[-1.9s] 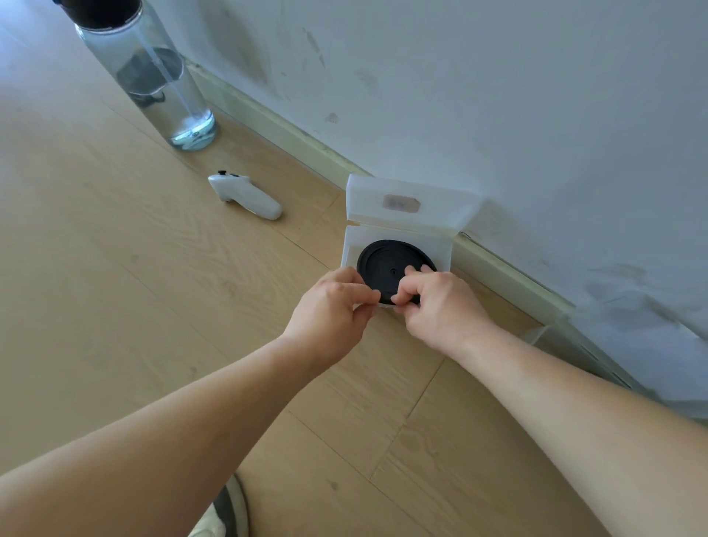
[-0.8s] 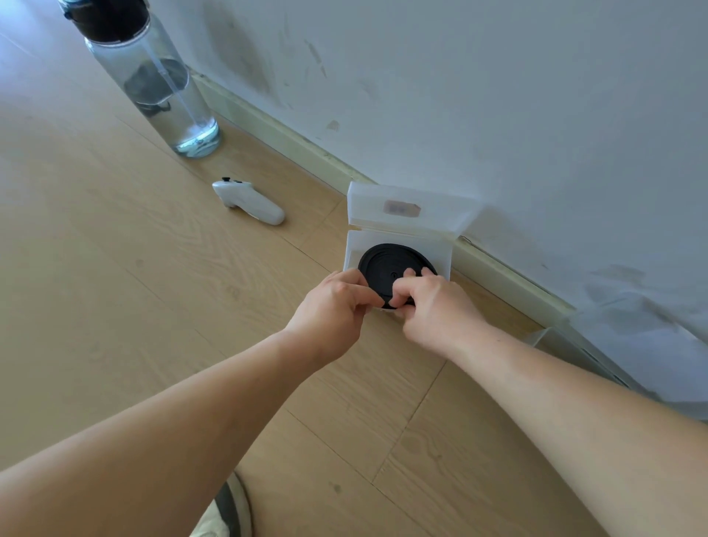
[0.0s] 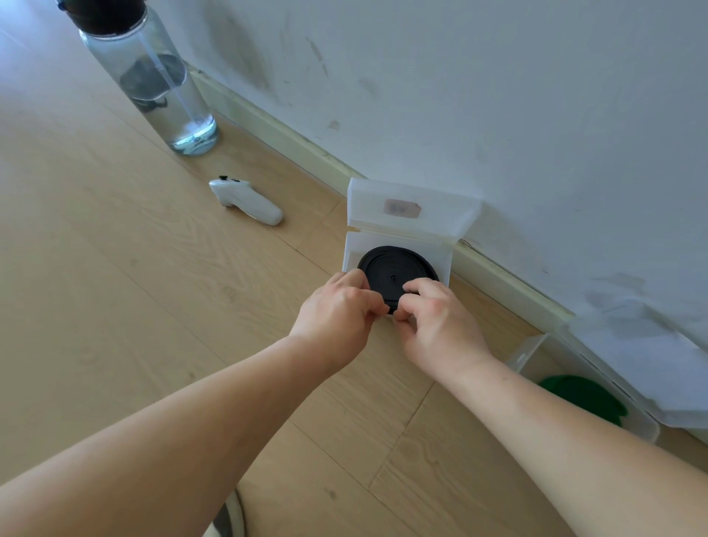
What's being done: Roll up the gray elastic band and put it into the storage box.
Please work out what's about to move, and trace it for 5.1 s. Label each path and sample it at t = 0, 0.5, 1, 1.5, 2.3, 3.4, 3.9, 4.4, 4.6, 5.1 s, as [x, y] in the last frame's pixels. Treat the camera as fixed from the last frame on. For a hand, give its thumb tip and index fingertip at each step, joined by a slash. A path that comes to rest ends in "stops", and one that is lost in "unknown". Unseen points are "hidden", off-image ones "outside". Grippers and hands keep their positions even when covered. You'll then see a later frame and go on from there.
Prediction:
rolled dark gray elastic band: [395, 275] [394, 274] [395, 270] [397, 291] stops
frosted plastic storage box with label: [400, 238] [400, 238] [400, 238] [400, 238] [385, 270] [393, 270] [399, 267] [401, 267] stops
left hand: [381, 304]/[388, 305] [378, 304]/[396, 304] [384, 299]/[389, 305] [343, 240]/[332, 207] [378, 309]/[364, 282] [378, 353]/[399, 313] [390, 343]/[406, 291] [393, 345]/[414, 290] [396, 319]/[400, 286] [405, 295]/[398, 309]
right hand: [406, 322]/[402, 327] [407, 316]/[404, 319] [407, 297]/[396, 314] [481, 243]/[473, 227] [385, 324]/[405, 285] [394, 313]/[401, 260] [404, 311]/[409, 268] [402, 314]/[408, 270] [407, 315]/[411, 281] [399, 316]/[410, 283]

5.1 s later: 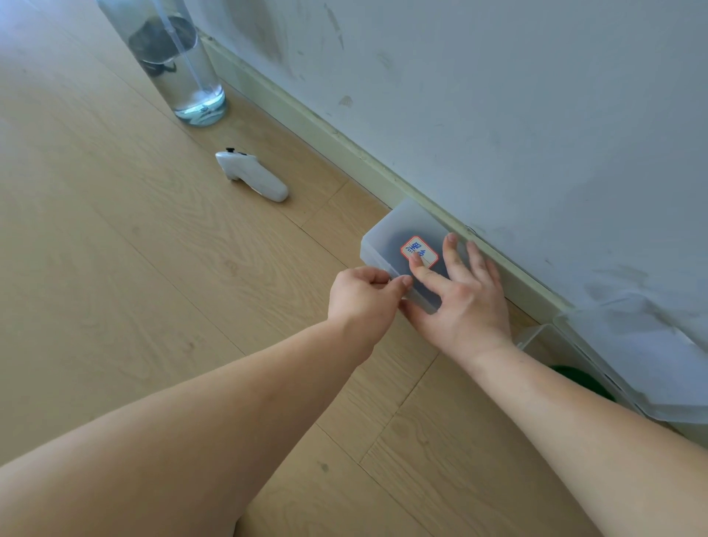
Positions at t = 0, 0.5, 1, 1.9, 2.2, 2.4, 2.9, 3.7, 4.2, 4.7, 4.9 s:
frosted plastic storage box with label: [409, 251] [410, 251] [411, 252] [412, 252] [412, 245] [413, 245] [414, 244] [416, 245] [424, 255] stops
clear plastic box with patterned lid: [611, 362] [611, 362] [611, 362] [611, 362] [611, 362] [611, 362] [611, 362] [611, 362] [611, 362] [674, 418] [661, 427]
left hand: [407, 278]/[399, 292] [411, 279]/[405, 287] [406, 273]/[398, 289] [387, 300]/[403, 283] [397, 282]/[404, 279] [400, 292]/[409, 280] [417, 267]/[416, 280] [411, 269]/[405, 279] [409, 293]/[415, 308] [543, 383]/[536, 373] [546, 383]/[512, 365]
right hand: [400, 299]/[412, 267] [417, 300]/[409, 267] [428, 291]/[418, 271] [414, 287]/[425, 244] [406, 286]/[403, 263] [413, 297]/[413, 252] [425, 294]/[414, 243] [409, 278]/[411, 251] [455, 276]/[456, 247] [645, 366]/[676, 323] [625, 376]/[622, 346]

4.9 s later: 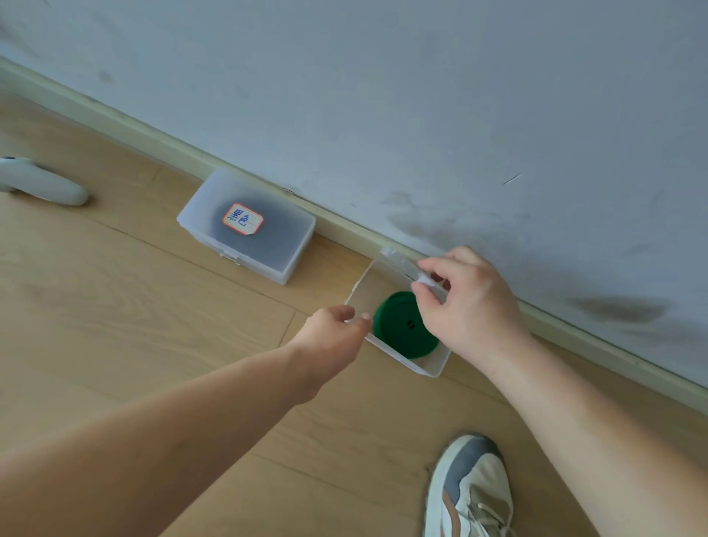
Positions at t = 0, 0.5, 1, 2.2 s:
clear plastic box with patterned lid: [405, 314] [349, 295] [351, 295] [349, 275]
left hand: [368, 310]/[352, 305] [340, 302]/[346, 322] [354, 318]/[353, 330] [329, 302]/[335, 320]
right hand: [419, 284]/[417, 260] [354, 352]/[381, 267] [357, 338]/[378, 272] [409, 295]/[420, 285]

